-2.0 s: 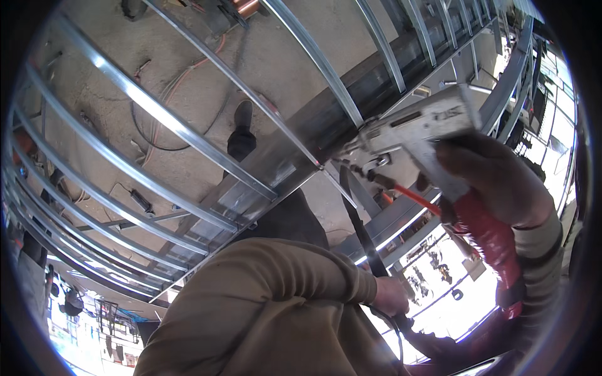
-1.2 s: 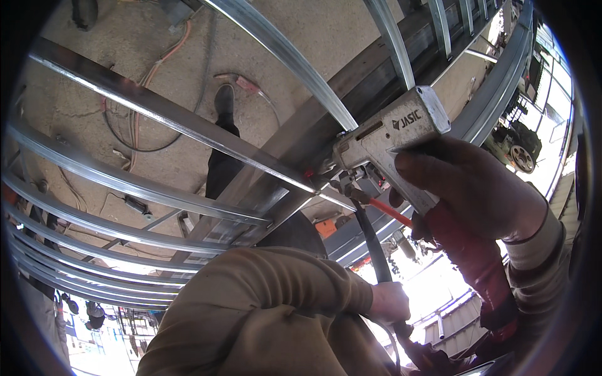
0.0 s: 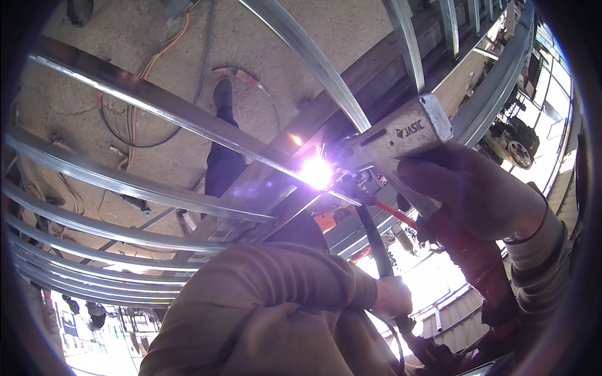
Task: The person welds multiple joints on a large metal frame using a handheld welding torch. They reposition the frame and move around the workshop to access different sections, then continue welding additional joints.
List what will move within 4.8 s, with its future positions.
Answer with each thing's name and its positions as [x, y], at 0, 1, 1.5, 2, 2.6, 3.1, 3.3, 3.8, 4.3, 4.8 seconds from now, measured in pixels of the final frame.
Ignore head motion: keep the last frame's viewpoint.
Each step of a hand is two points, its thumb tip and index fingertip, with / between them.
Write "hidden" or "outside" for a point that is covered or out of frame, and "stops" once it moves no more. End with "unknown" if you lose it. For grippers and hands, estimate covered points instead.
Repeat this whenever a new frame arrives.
JASIC welding torch with red-taped handle and cable: [400, 164] [403, 172] [408, 176] [507, 226] [296, 267] [262, 251] [256, 249] [254, 246] [259, 241] [261, 234]
left hand: [391, 314]/[392, 312] [393, 315]/[393, 308] [392, 315]/[394, 308] [387, 294]/[390, 293] [419, 283]/[425, 266] [409, 290]/[418, 276] [402, 296]/[411, 283] [392, 302]/[403, 290] [389, 303]/[400, 293] [385, 305]/[396, 295]
right hand: [411, 218]/[399, 178] [414, 191]/[404, 187] [420, 209]/[410, 177] [535, 247]/[503, 214] [308, 302]/[331, 257] [268, 275]/[305, 252] [264, 273]/[303, 260] [256, 271]/[298, 256] [260, 267]/[301, 250] [263, 258]/[309, 251]

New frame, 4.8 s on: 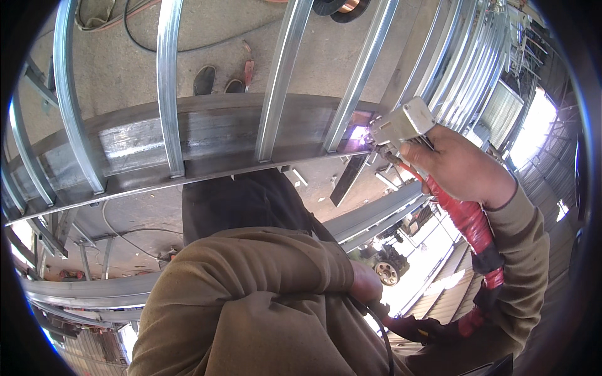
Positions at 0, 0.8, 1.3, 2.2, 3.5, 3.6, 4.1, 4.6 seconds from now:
JASIC welding torch with red-taped handle and cable: [404, 130] [407, 130] [411, 131] [429, 146] hidden hidden hidden hidden
left hand: [360, 313]/[365, 305] [362, 314]/[370, 305] [368, 314]/[376, 304] [359, 313]/[363, 303] [335, 257]/[343, 243] [328, 256]/[336, 243] [217, 290]/[226, 279] [186, 301]/[187, 288]
right hand: [406, 146]/[421, 161] [409, 147]/[417, 153] [413, 147]/[419, 157] [432, 165]/[435, 172] unknown

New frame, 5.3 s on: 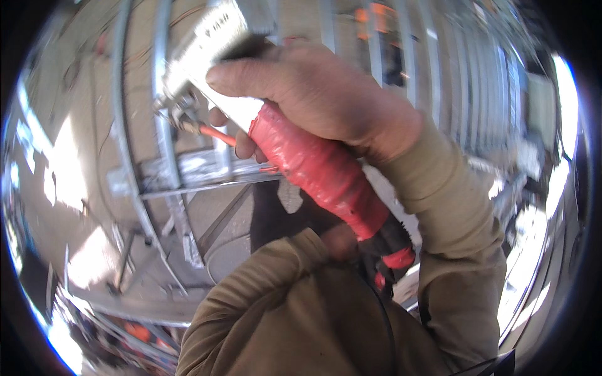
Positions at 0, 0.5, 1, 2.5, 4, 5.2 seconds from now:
JASIC welding torch with red-taped handle and cable: [235, 105] [524, 256] [493, 245] [416, 231] outside [365, 260]
left hand: [364, 253]/[380, 232] [438, 270]/[451, 253] [479, 256]/[480, 247] [429, 212]/[424, 211] [383, 238]/[383, 228] [353, 255]/[349, 253]
right hand: [221, 77]/[220, 109] [534, 256]/[527, 240] [476, 279]/[480, 277] [421, 225]/[418, 219] outside [363, 256]/[361, 254]

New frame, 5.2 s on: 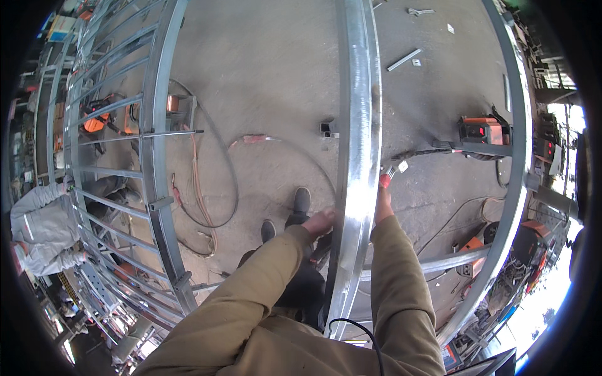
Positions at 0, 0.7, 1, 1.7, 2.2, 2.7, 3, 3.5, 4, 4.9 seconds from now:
JASIC welding torch with red-taped handle and cable: [388, 177] [272, 190] [256, 214] hidden [120, 339] [169, 330] [172, 329] stops
left hand: [344, 217]/[346, 215] [296, 242]/[299, 245] [281, 315]/[283, 288] [218, 354]/[181, 329] [207, 327]/[205, 312] [175, 358]/[177, 350] [176, 354]/[179, 350] [176, 348]/[172, 340] [175, 352]/[167, 341] [188, 353]/[179, 341]
right hand: [375, 182]/[372, 183] [399, 203]/[401, 192] [256, 243]/[267, 227] unknown

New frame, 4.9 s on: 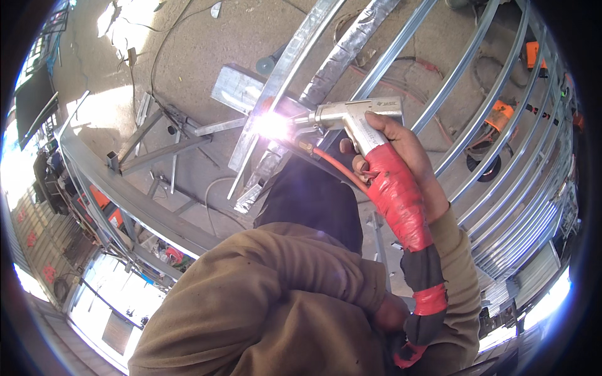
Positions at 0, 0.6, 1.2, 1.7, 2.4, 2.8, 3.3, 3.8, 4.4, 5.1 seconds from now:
JASIC welding torch with red-taped handle and cable: [367, 137] [366, 138] [370, 139] [370, 139] [432, 135] [370, 141] [368, 138] [372, 138] [361, 142] [357, 138]
left hand: [386, 334]/[397, 331] [391, 331]/[392, 327] [380, 323]/[377, 328] [376, 322]/[378, 325] [373, 327]/[377, 332] [368, 328]/[373, 332] [361, 331]/[366, 334] [372, 332]/[376, 335] [360, 338]/[364, 341] [383, 335]/[383, 332]
right hand: [372, 111]/[348, 126] [369, 115]/[345, 128] [380, 115]/[351, 127] [373, 117]/[350, 131] [445, 114]/[398, 124] [382, 119]/[350, 132] [377, 116]/[348, 127] [383, 113]/[351, 128] [368, 116]/[342, 129] [360, 112]/[338, 131]

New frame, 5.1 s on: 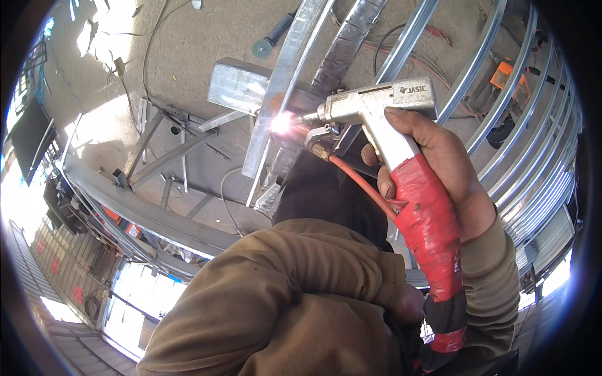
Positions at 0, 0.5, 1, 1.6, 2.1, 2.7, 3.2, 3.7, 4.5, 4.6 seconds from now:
JASIC welding torch with red-taped handle and cable: [392, 141] [393, 144] [396, 149] [481, 140] [548, 189] [498, 292] [364, 218] [349, 190] [345, 196] [347, 195]
left hand: [415, 321]/[414, 317] [431, 323]/[433, 320] [435, 330]/[434, 327] [410, 330]/[411, 324] [414, 311]/[415, 303] [438, 293]/[461, 246] [341, 200]/[344, 183] [338, 176]/[339, 168] [337, 181]/[339, 173] [336, 183]/[341, 169]
right hand: [395, 109]/[368, 132] [398, 112]/[368, 126] [401, 115]/[369, 133] [493, 112]/[452, 112] [567, 185]/[540, 167] [492, 318]/[493, 274] [364, 232]/[348, 217] [350, 203]/[336, 181] [346, 212]/[327, 188] [349, 217]/[333, 189]

